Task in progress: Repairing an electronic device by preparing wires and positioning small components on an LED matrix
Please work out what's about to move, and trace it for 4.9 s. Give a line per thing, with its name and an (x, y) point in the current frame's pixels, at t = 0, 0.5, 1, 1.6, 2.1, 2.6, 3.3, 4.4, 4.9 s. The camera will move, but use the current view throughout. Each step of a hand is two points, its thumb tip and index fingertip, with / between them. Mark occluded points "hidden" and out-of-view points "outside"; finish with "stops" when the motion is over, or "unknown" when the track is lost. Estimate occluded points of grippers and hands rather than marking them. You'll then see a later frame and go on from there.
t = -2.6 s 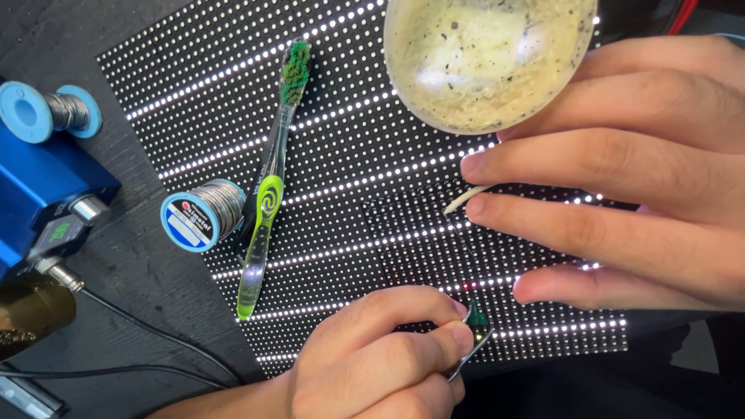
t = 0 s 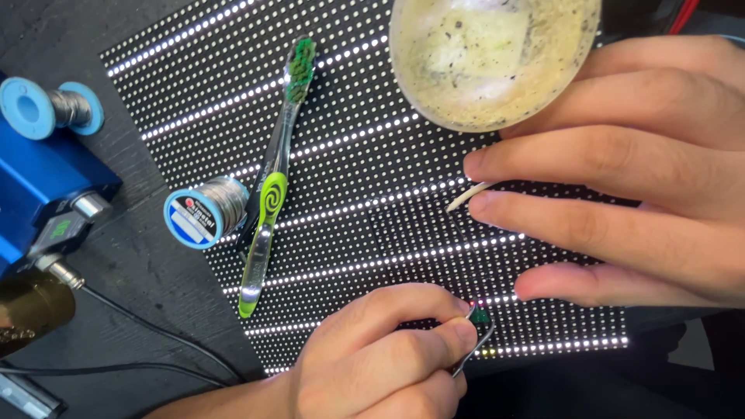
curved metal tweezers with holes: (470, 351) (343, 374) (341, 262) hidden hidden hidden (321, 237) stops
thin jumper wire with white-sleeved probe ends: (470, 193) (470, 193) (470, 193) (595, 277) (731, 392) outside outside outside outside
left hand: (461, 368)/(441, 373) (419, 358)/(355, 328) (317, 395)/(271, 368) (436, 411)/outside unknown

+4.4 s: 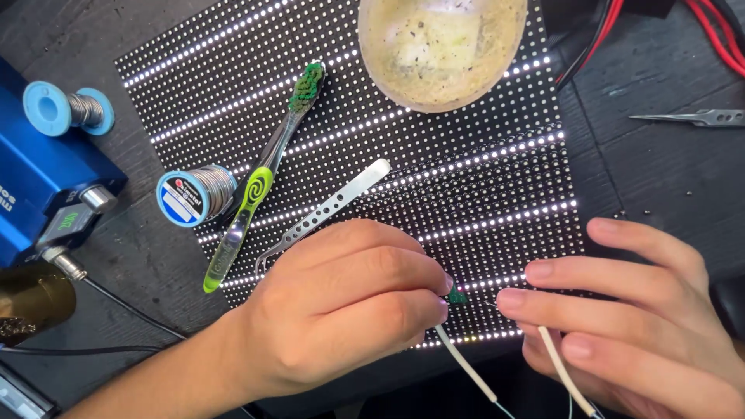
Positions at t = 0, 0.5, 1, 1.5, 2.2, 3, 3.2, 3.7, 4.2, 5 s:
thin jumper wire with white-sleeved probe ends: (489, 395) (483, 376) (461, 372) (453, 367) (456, 363) stops
left hand: (436, 318)/(439, 303) (423, 308)/(427, 299) (407, 304)/(414, 305) (400, 301)/(413, 300) (407, 300)/(414, 299) stops
right hand: (526, 341)/(539, 328) (517, 343)/(546, 330) (498, 330)/(500, 323) (492, 342)/(487, 325) (503, 335)/(493, 330) (499, 333)/(490, 328) (506, 336)/(492, 331) (496, 332)/(491, 330) stops

